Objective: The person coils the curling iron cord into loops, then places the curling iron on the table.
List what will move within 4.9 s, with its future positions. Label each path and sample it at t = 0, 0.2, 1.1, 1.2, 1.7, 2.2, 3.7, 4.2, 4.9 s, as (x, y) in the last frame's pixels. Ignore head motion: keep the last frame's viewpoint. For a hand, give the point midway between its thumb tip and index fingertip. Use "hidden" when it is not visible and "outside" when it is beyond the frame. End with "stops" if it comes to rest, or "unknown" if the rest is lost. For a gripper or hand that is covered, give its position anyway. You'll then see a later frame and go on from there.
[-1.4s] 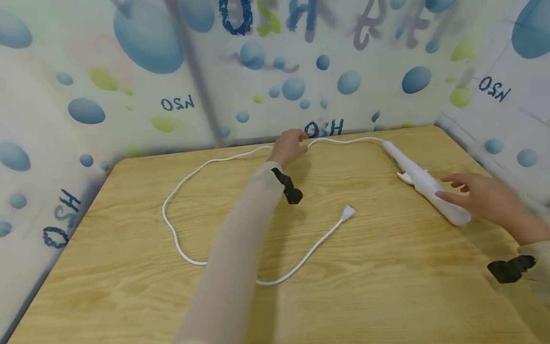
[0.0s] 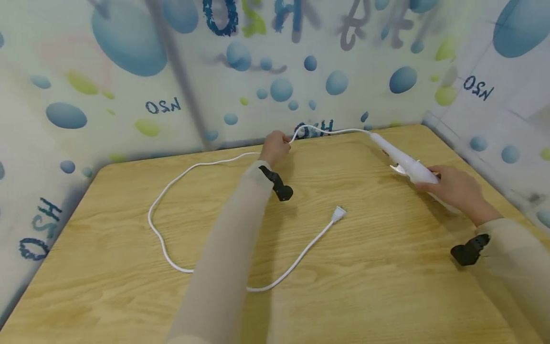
white corded curling iron: (412, 168) (417, 154) (403, 86) (402, 82) (372, 117) (338, 198) (343, 155) (330, 194) (322, 197)
left hand: (286, 143) (285, 138) (285, 149) (291, 157) (296, 179) (282, 157) (258, 185) (262, 179) (273, 179)
right hand: (416, 176) (424, 163) (418, 100) (414, 94) (389, 129) (362, 188) (365, 158) (352, 191) (344, 193)

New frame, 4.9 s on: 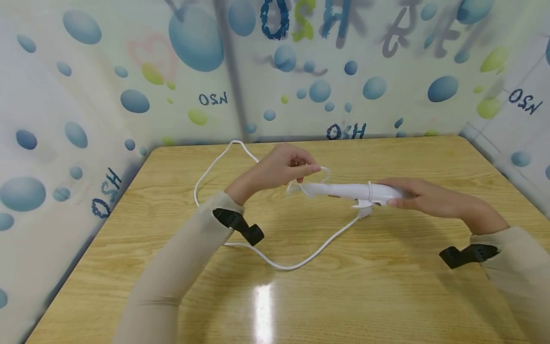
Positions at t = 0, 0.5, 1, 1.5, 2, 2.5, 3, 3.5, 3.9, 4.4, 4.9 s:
white corded curling iron: (357, 192) (366, 166) (364, 170) (358, 191) (352, 206) (344, 219) (345, 203) (354, 165) (352, 167) (349, 184) (344, 204)
left hand: (314, 172) (314, 182) (305, 181) (297, 181) (295, 183) (303, 184) (315, 188) (310, 172) (297, 175) stops
right hand: (377, 192) (389, 172) (388, 176) (384, 192) (376, 204) (364, 213) (361, 202) (374, 174) (374, 176) (374, 188) (366, 202)

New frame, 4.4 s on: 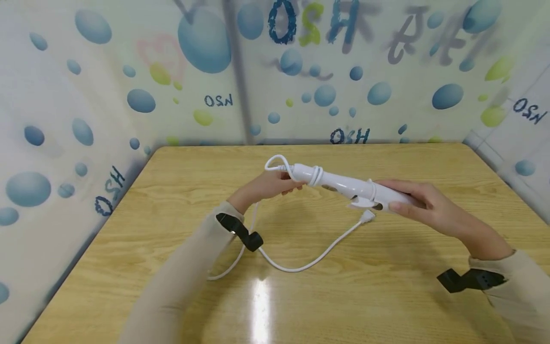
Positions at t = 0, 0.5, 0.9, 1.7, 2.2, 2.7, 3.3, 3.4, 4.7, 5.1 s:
white corded curling iron: (354, 187) (348, 208) (346, 223) (351, 207) (356, 190) (365, 170) (361, 191) (360, 195) (340, 231) (336, 239)
left hand: (300, 184) (300, 181) (297, 171) (300, 186) (314, 200) (305, 195) (299, 192) (297, 192) (294, 193) (297, 188)
right hand: (379, 192) (371, 206) (367, 218) (369, 207) (373, 192) (386, 179) (386, 194) (385, 197) (366, 225) (356, 231)

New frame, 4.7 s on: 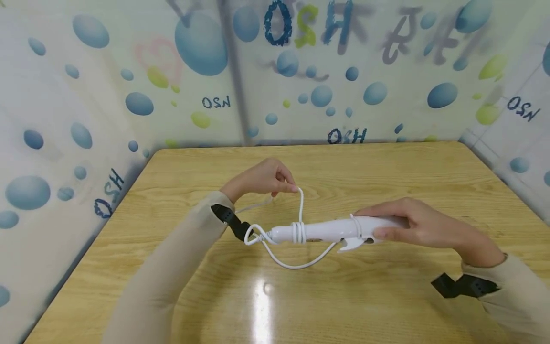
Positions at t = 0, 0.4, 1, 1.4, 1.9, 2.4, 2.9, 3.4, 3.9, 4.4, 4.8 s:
white corded curling iron: (337, 229) (333, 237) (335, 209) (345, 177) (355, 169) (347, 199) (336, 223) (328, 232) (329, 222) (332, 195) (344, 167)
left hand: (291, 192) (294, 188) (304, 200) (305, 188) (300, 190) (297, 198) (291, 182) (291, 176) (301, 178) (299, 199) (298, 194)
right hand: (361, 223) (353, 230) (351, 207) (362, 184) (377, 178) (373, 200) (361, 218) (350, 225) (346, 217) (349, 196) (366, 174)

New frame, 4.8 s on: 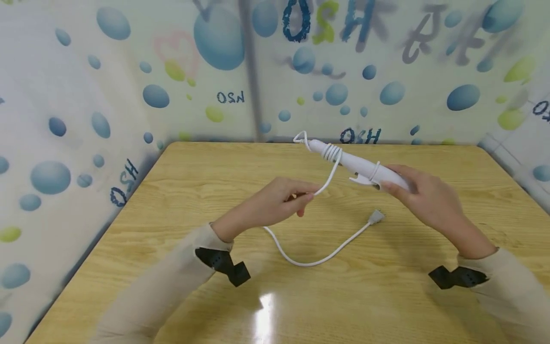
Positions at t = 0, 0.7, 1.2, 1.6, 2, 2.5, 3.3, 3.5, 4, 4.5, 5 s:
white corded curling iron: (361, 166) (363, 178) (357, 198) (354, 213) (349, 234) (343, 243) (346, 213) (347, 203) (365, 158) (376, 143) (378, 147)
left hand: (313, 192) (317, 186) (306, 184) (306, 182) (302, 183) (305, 174) (305, 209) (311, 213) (313, 205) (316, 184) (319, 176)
right hand: (382, 175) (387, 186) (384, 200) (383, 214) (378, 229) (367, 235) (364, 212) (363, 202) (388, 167) (401, 158) (404, 160)

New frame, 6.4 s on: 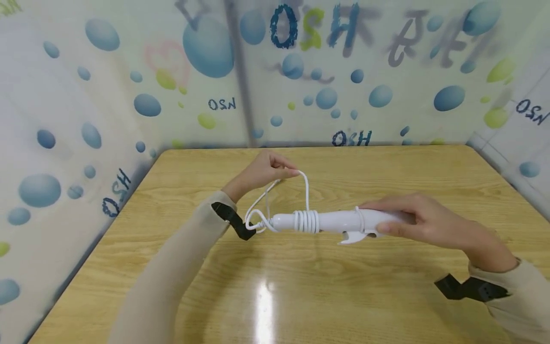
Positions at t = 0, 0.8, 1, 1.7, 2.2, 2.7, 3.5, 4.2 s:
white corded curling iron: (340, 221) (332, 223) (338, 208) (345, 196) (350, 190) (342, 185) (350, 171) (357, 171)
left hand: (293, 173) (314, 187) (307, 191) (285, 171) (282, 166) (288, 172) (318, 192) (310, 195)
right hand: (366, 217) (350, 219) (355, 208) (364, 197) (371, 190) (361, 187) (367, 176) (380, 177)

